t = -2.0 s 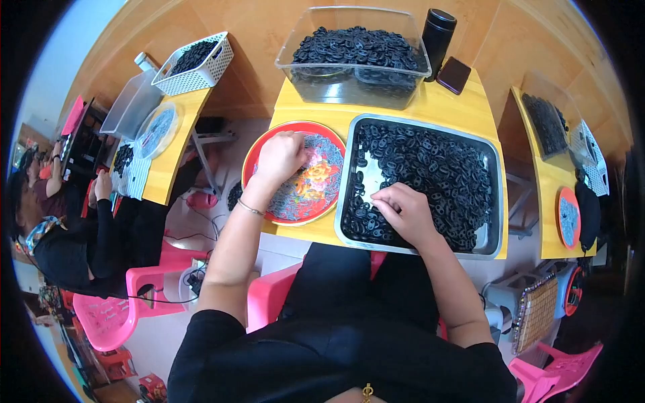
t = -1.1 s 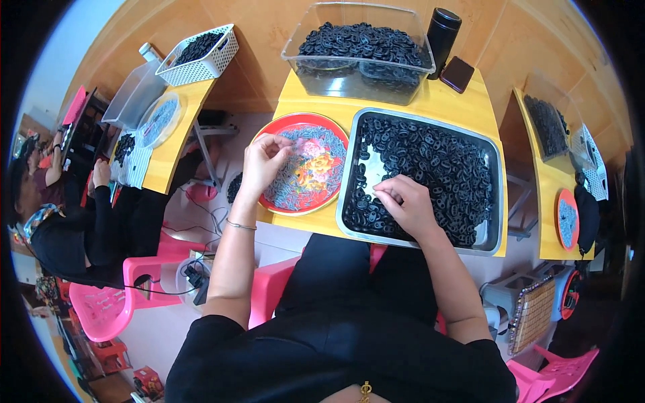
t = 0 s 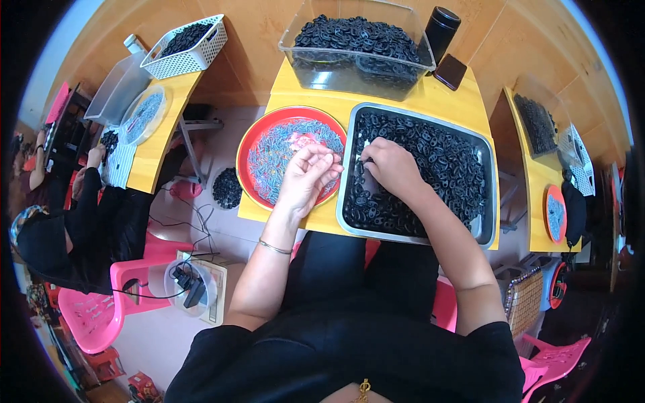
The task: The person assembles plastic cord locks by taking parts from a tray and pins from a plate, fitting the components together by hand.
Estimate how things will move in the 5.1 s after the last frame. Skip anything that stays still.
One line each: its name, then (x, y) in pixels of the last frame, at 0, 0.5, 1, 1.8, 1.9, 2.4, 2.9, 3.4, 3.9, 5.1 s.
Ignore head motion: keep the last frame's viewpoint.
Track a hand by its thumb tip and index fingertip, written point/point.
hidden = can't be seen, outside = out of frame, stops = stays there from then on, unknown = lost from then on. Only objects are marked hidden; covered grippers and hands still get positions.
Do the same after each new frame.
small metal pins: (341, 165) (341, 161) (359, 175) (377, 175) (376, 175) (377, 179) (376, 176) hidden hidden hidden
black plastic cord lock base: hidden hidden (375, 181) (381, 176) (380, 176) (378, 181) (382, 177) (388, 173) (383, 173) (380, 180)
black plastic cord lock cover: hidden hidden (372, 162) (372, 162) (372, 162) (372, 162) (372, 162) (372, 162) (373, 161) (379, 176)
left hand: (331, 157)/(332, 149) (336, 159)/(337, 150) (355, 175)/(354, 161) (374, 174)/(375, 159) (374, 174)/(374, 160) (377, 180)/(376, 157) (374, 175)/(375, 172) (371, 169)/(371, 159) (369, 169)/(368, 169) (372, 178)/(374, 168)
right hand: (375, 161)/(372, 159) (368, 162)/(365, 156) (387, 178)/(377, 173) (387, 180)/(387, 171) (386, 180)/(387, 172) (386, 182)/(386, 175) (388, 179)/(387, 169) (398, 170)/(395, 163) (391, 173)/(391, 167) (385, 183)/(389, 177)

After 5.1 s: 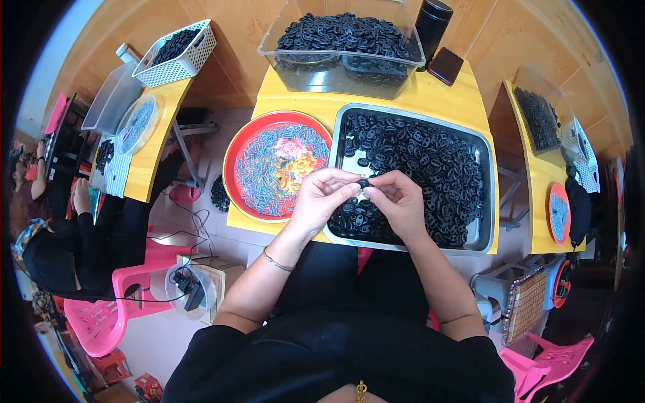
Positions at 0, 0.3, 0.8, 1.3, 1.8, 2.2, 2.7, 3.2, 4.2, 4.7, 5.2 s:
black plastic cord lock base: (366, 186) (366, 186) (367, 187) (364, 195) (364, 199) (363, 197) hidden hidden hidden hidden hidden
black plastic cord lock cover: (363, 182) (363, 183) (365, 184) (364, 193) (364, 199) (363, 195) hidden hidden hidden hidden hidden
left hand: (356, 184)/(359, 173) (357, 185)/(359, 175) (358, 187)/(360, 177) (358, 188)/(356, 182) (357, 196)/(352, 182) (355, 188)/(352, 175) (297, 43)/(297, 40) (286, 149)/(288, 147) (285, 151)/(287, 148) (335, 156)/(333, 149) (338, 165)/(342, 159)
right hand: (371, 189)/(375, 182) (370, 191)/(375, 186) (372, 191)/(378, 185) (363, 203)/(365, 180) (360, 209)/(362, 193) (363, 208)/(363, 184) (374, 185)/(375, 173) (374, 186)/(374, 180) (379, 178)/(380, 168) (360, 186)/(357, 180) (356, 184)/(355, 181)

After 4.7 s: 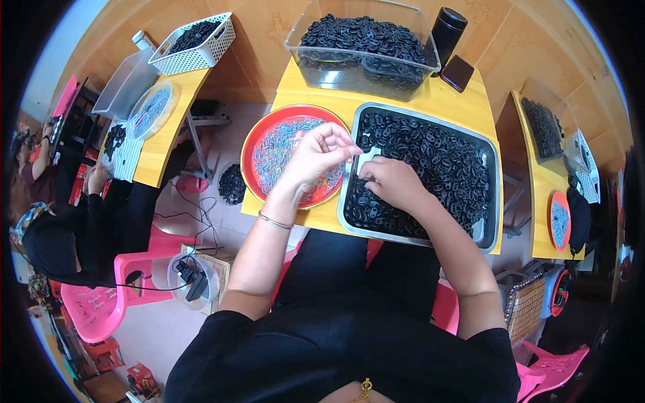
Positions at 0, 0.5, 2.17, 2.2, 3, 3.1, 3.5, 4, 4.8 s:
small metal pins: (362, 152) (362, 157) (380, 169) (379, 169) (384, 176) (384, 177) (385, 181) (380, 177) (385, 174)
left hand: (355, 148)/(354, 142) (358, 157)/(361, 152) (376, 168)/(374, 151) (376, 168)/(374, 150) (382, 177)/(381, 156) (380, 176)/(378, 152) (386, 185)/(385, 171) (377, 178)/(375, 173) (380, 177)/(385, 168)
right hand: (374, 180)/(372, 175) (370, 179)/(370, 175) (389, 176)/(392, 169) (390, 176)/(393, 168) (392, 182)/(392, 176) (391, 183)/(392, 175) (395, 178)/(395, 170) (390, 179)/(392, 162) (394, 176)/(395, 173)

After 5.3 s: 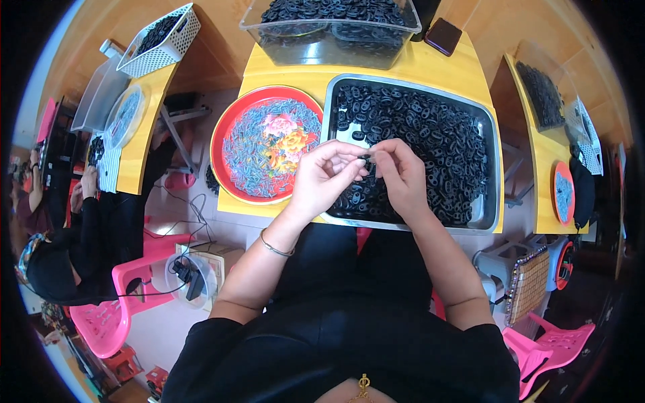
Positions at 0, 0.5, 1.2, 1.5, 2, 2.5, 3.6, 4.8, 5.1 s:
black plastic cord lock base: (365, 158) (362, 159) (362, 158) (368, 159) (371, 153) (371, 142) (371, 153) stops
left hand: (361, 161)/(366, 150) (360, 162)/(362, 152) (358, 159)/(361, 150) (366, 163)/(367, 153) (345, 154)/(350, 147) (353, 155)/(354, 151) (354, 150)/(356, 135) (357, 153)/(361, 138) (358, 155)/(362, 140)
right hand: (377, 154)/(376, 152) (375, 159)/(377, 158) (376, 156)/(376, 153) (376, 155)/(378, 156) (385, 148)/(386, 144) (381, 147)/(378, 136) (379, 154)/(376, 142) (375, 159)/(378, 149) (375, 159)/(378, 151)

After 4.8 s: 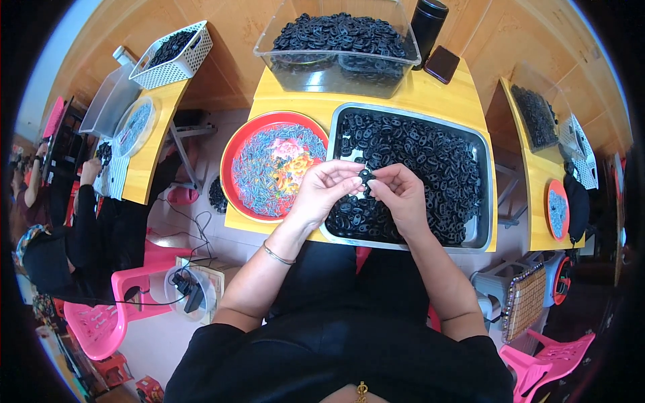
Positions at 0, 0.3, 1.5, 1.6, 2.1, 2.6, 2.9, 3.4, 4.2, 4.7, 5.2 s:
black plastic cord lock cover: (365, 175) (366, 176) (369, 189) (366, 187) (364, 188) hidden hidden hidden hidden hidden hidden
small metal pins: hidden hidden hidden hidden hidden hidden hidden hidden (296, 163) (318, 171) (363, 158)
left hand: (359, 177)/(363, 164) (360, 179)/(364, 165) (359, 188)/(354, 172) (357, 184)/(352, 169) (355, 183)/(351, 169) (334, 32)/(337, 24) (305, 117)/(306, 114) (307, 156)/(308, 153) (295, 165)/(294, 159) (312, 172)/(313, 166) (354, 150)/(363, 150)
right hand: (375, 182)/(378, 173) (375, 182)/(379, 175) (365, 199)/(363, 184) (365, 196)/(361, 180) (369, 195)/(363, 178) (370, 184)/(364, 166) (372, 183)/(366, 176) unknown

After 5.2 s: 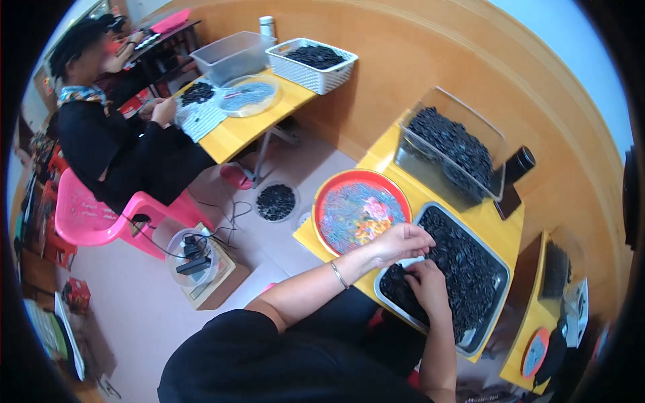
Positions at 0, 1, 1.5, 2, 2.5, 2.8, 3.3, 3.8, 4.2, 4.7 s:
small metal pins: (432, 245) (414, 240) (411, 239) (421, 248) (425, 252) (427, 254) (430, 246) (429, 248) (430, 252) (427, 254)
left hand: (430, 236)/(435, 239) (413, 237)/(416, 239) (411, 235)/(410, 239) (421, 244)/(421, 247) (425, 250)/(425, 253) (427, 253)/(427, 253) (430, 246)/(428, 249) (430, 247)/(429, 251) (430, 254)/(429, 253) (426, 255)/(428, 250)
right hand: (413, 276)/(413, 266) (434, 266)/(435, 263) (427, 255)/(425, 252) (431, 257)/(432, 252) (433, 259)/(435, 254) (432, 261)/(433, 257) (438, 257)/(437, 249) (436, 257)/(435, 249) (437, 257)/(434, 248) (439, 258)/(439, 250)

